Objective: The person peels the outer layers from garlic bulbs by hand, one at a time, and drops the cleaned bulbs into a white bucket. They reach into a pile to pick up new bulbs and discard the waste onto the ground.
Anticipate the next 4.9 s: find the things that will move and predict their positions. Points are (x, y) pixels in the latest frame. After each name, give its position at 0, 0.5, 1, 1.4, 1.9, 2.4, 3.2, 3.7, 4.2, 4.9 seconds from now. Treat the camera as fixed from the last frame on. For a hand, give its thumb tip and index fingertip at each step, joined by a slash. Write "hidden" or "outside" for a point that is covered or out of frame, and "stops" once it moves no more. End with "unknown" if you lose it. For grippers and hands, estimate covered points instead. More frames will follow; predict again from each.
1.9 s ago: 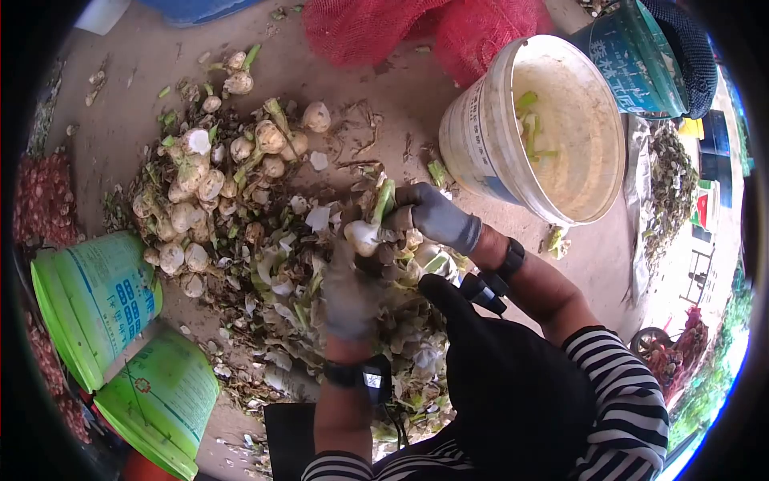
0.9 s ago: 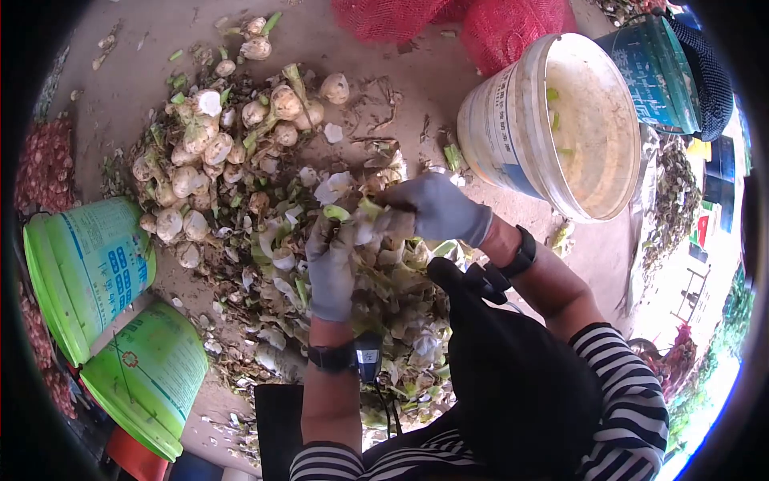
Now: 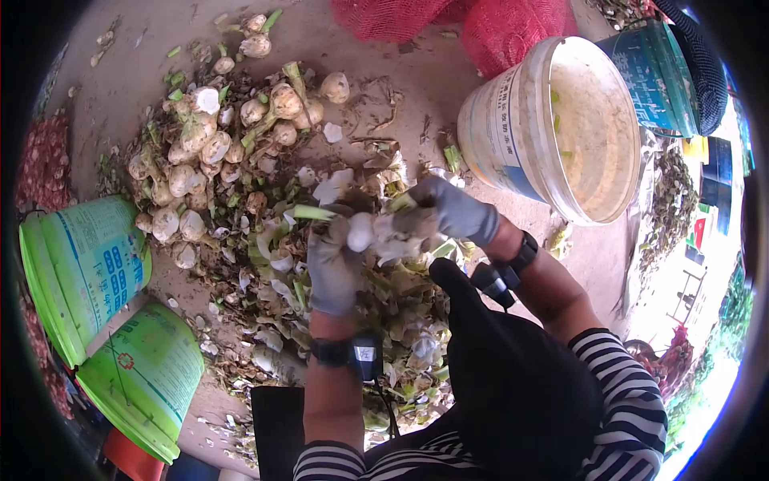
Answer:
garlic bulb with green stalk: (358, 231) (359, 228) (359, 228) (371, 202) (372, 205) (371, 207) (508, 142) hidden hidden hidden
garlic bulb with green stalk: (286, 100) (286, 100) (286, 100) (286, 100) (286, 100) (286, 100) (286, 100) (286, 100) (307, 104) (361, 202)
left hand: (338, 220)/(350, 210) (340, 222)/(351, 202) (332, 217)/(344, 191) (357, 210)/(354, 192) (361, 214)/(357, 191) (365, 226)/(357, 199) (406, 197)/(390, 148) (411, 182)/(408, 166) (313, 116)/(313, 88) (394, 221)/(355, 179)
right hand: (401, 225)/(402, 221) (380, 220)/(381, 210) (396, 222)/(384, 211) (388, 216)/(398, 209) (392, 217)/(403, 208) (388, 218)/(395, 205) (411, 196)/(401, 172) (431, 193)/(384, 162) (406, 192)/(403, 181) (398, 197)/(385, 188)

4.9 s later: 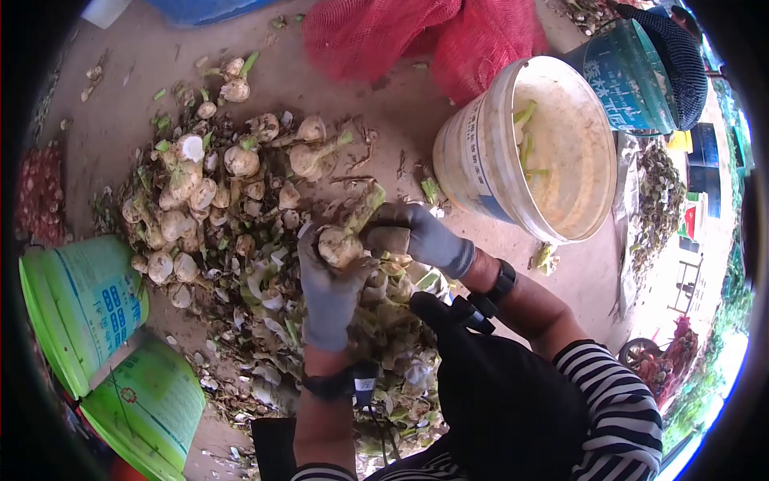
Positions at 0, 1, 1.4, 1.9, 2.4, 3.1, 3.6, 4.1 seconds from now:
garlic bulb with green stalk: (339, 245) (355, 254) (314, 251) (336, 266) (303, 250) hidden hidden hidden
garlic bulb with green stalk: (308, 160) (308, 160) (308, 160) (308, 160) (308, 160) (285, 177) (317, 255) (301, 253)
left hand: (372, 260)/(333, 223) (337, 243)/(333, 225) (305, 248)/(315, 231) (322, 258)/(326, 245) (276, 262)/(287, 235) (213, 322)/(187, 282) (358, 266)/(323, 224) (313, 253)/(328, 240)
right hand: (373, 238)/(361, 230) (397, 252)/(392, 246) (384, 275)/(380, 269) (391, 258)/(379, 246) (394, 267)/(369, 232) (322, 162)/(322, 141) (338, 239)/(335, 224) (364, 242)/(355, 236)

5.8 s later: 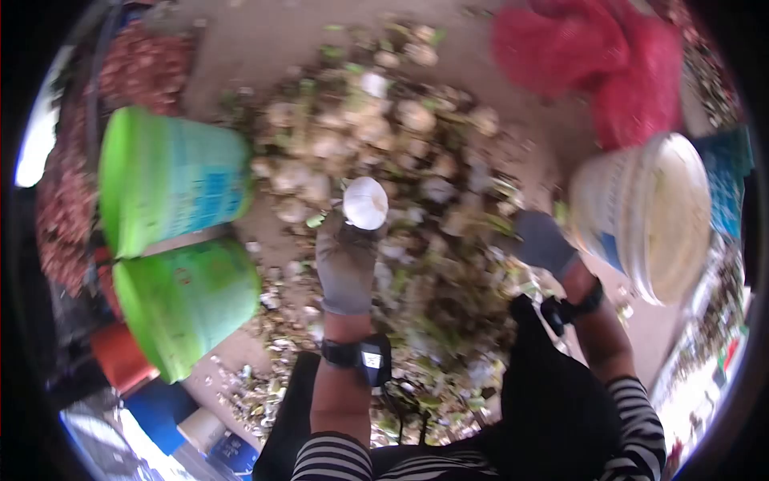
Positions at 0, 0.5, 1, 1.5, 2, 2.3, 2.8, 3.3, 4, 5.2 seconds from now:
small garlic bulb with thin stalk: (452, 164) (452, 164) (447, 158) (506, 208) (494, 224) (493, 217) (476, 220) (485, 234) (520, 234) hidden
left hand: (328, 213)/(347, 198) (237, 180)/(250, 153) (445, 176)/(453, 158) (510, 216)/(502, 200) (507, 236)/(499, 200) (496, 216)/(500, 205) (460, 200)/(479, 203) (478, 219)/(479, 210) (508, 221)/(519, 214) (531, 168)/(521, 140)
right hand: (493, 244)/(515, 237) (516, 220)/(519, 215) (471, 279)/(461, 256) (513, 202)/(518, 203) (514, 229)/(505, 218) (520, 232)/(512, 220) (504, 281)/(487, 263) (505, 244)/(510, 237) (522, 241)/(515, 231) (518, 234)/(518, 228)

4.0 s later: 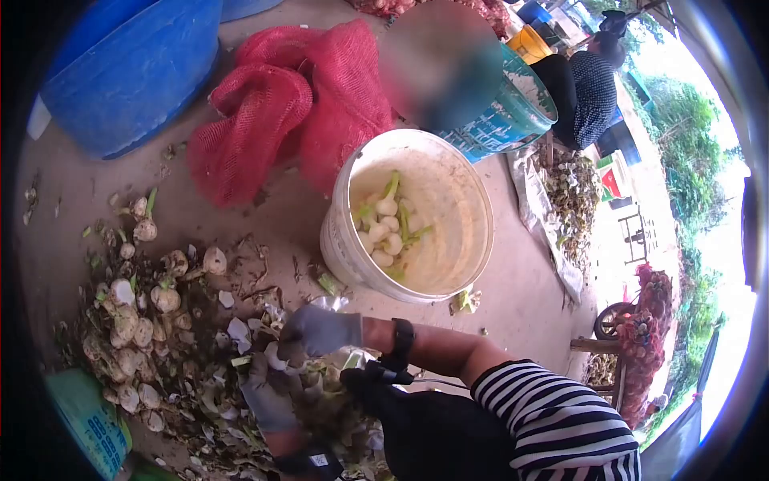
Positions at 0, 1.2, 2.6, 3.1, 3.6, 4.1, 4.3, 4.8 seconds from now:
garlic bulb with green stalk: (214, 261) (214, 261) (262, 365) (276, 370) (271, 372) (250, 375) (258, 380) (237, 368)
left hand: (258, 354)/(266, 339) (246, 298)/(227, 278) (241, 372)/(252, 354) (275, 366)/(266, 353) (254, 367)/(246, 353) (245, 374)/(236, 362) (241, 381)/(237, 366) (232, 373)/(228, 361)
right hand: (286, 356)/(280, 348) (289, 344)/(287, 338) (290, 344)/(281, 345) (297, 363)/(285, 357) (284, 362)/(288, 347) (282, 363)/(264, 347) (269, 379)/(271, 366) (287, 357)/(274, 345)

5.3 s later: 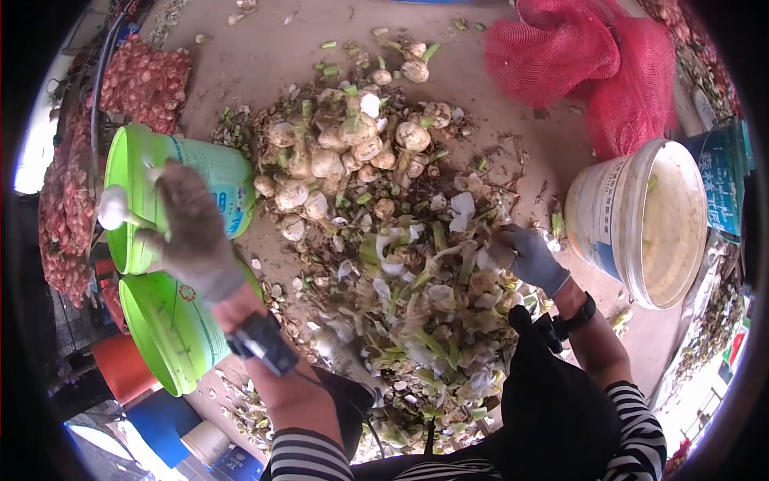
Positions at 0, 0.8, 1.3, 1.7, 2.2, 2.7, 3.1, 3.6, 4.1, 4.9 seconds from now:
garlic bulb with green stalk: (358, 127) (488, 237) (475, 232) (472, 238) (472, 246) (437, 238) (449, 236) (442, 240) (243, 199) hidden
left hand: (153, 211)/(172, 169) (494, 255)/(493, 205) (485, 242)/(486, 222) (465, 221)/(472, 216) (468, 229)/(473, 215) (411, 218)/(432, 206) (439, 236)/(434, 219) (440, 242)/(442, 226) (225, 207)/(228, 178) (313, 182)/(286, 155)
right hand: (494, 256)/(493, 243) (502, 227)/(500, 216) (511, 240)/(501, 237) (511, 266)/(504, 260) (493, 250)/(504, 241) (507, 261)/(502, 223) (494, 244)/(491, 221) (512, 230)/(511, 227) (500, 250)/(503, 235) (497, 237)/(499, 216)

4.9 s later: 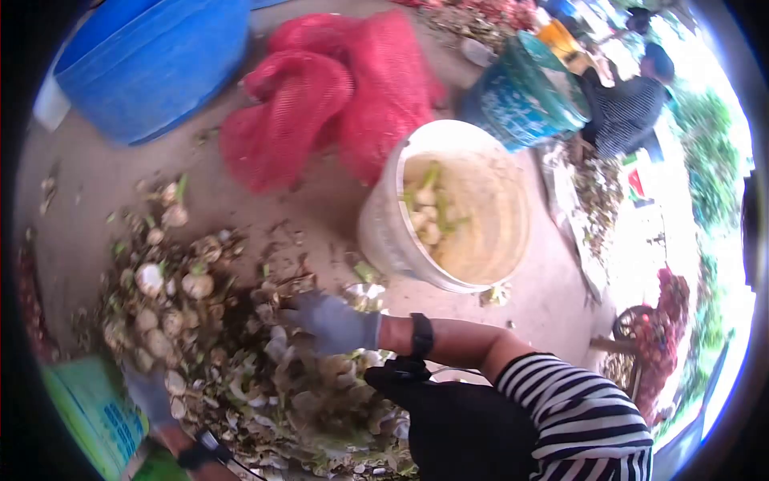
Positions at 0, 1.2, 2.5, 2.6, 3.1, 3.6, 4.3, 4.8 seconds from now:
garlic bulb with green stalk: hidden (278, 343) (245, 354) (235, 353) (250, 371) hidden hidden hidden
left hand: (156, 367)/(126, 353) (273, 354)/(275, 338) (246, 364)/(244, 345) (223, 369)/(228, 348) (232, 388)/(232, 376) (186, 336)/(181, 310) (291, 368)/(269, 336) (289, 364)/(266, 340)
right hand: (298, 340)/(287, 322) (319, 320)/(305, 315) (340, 342)/(325, 328) (344, 342)/(333, 327) (281, 361)/(276, 349) (297, 353)/(286, 344) (295, 345)/(289, 336) (299, 346)/(291, 338)

